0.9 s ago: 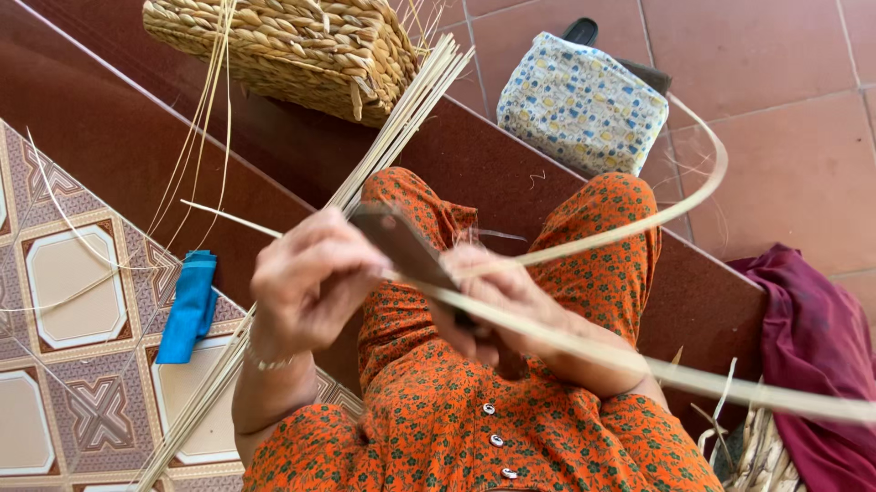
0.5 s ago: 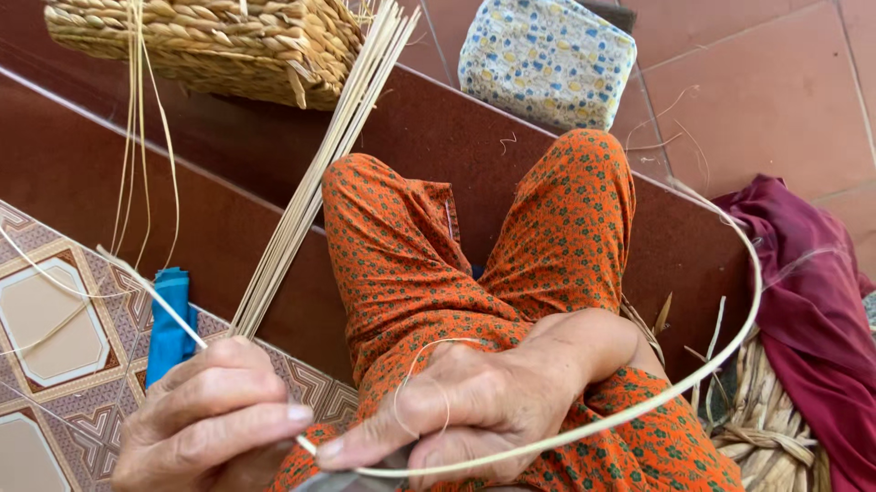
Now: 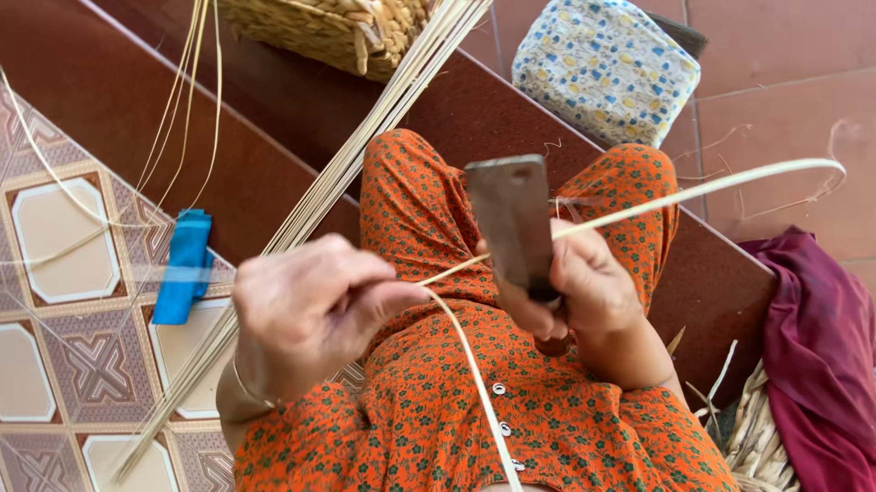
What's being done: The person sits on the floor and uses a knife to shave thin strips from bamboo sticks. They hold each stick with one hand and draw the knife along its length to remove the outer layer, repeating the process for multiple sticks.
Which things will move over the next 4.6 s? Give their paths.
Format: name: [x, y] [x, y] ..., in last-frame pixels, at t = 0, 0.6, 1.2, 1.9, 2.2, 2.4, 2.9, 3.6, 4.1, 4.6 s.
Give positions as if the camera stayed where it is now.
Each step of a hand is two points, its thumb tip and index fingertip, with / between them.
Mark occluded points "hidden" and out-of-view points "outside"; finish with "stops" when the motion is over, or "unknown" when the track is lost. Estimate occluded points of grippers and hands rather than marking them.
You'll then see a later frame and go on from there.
knife with wooden handle: [527, 260] [557, 134] [579, 107] [443, 168] [461, 149] [463, 149] [492, 117] [478, 143] [464, 158] [477, 149]
long bamboo strip: [482, 390] [466, 349] [468, 333] [483, 324] [486, 323] [481, 318] [451, 316] [602, 350] [487, 50] [495, 102]
thin bamboo shaving: [712, 187] [619, 59] [611, 16] [588, 28] [593, 14] [599, 5] outside [651, 96] [672, 102] [662, 102]
left hand: [413, 292]/[373, 278] [374, 196]/[332, 199] [368, 168]/[330, 182] [404, 163]/[370, 178] [400, 152]/[385, 156] [399, 154]/[401, 139] [356, 166]/[359, 173] [361, 301]/[359, 295] [322, 156]/[326, 156] [338, 203]/[340, 194]
right hand: [568, 254]/[492, 248] [589, 100]/[533, 104] [603, 52]/[554, 48] [449, 149]/[422, 159] [464, 118]/[439, 132] [464, 113]/[442, 127] [495, 80]/[464, 92] [472, 110]/[456, 118] [462, 150]/[443, 140] [474, 131]/[461, 117]

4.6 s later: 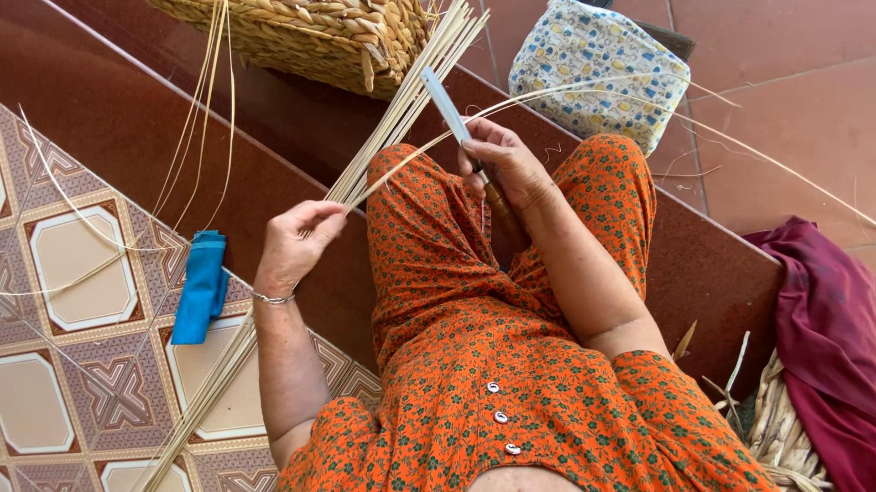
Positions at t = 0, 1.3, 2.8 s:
knife with wooden handle: [472, 157] [488, 146] [512, 122]
long bamboo strip: [486, 112] [433, 151] [426, 147]
thin bamboo shaving: [643, 102] [651, 97] [736, 128]
left hand: [343, 215]/[345, 206] [305, 258]/[308, 249] [262, 275]/[267, 269]
right hand: [467, 140]/[455, 129] [483, 125]/[480, 120] [507, 102]/[504, 99]

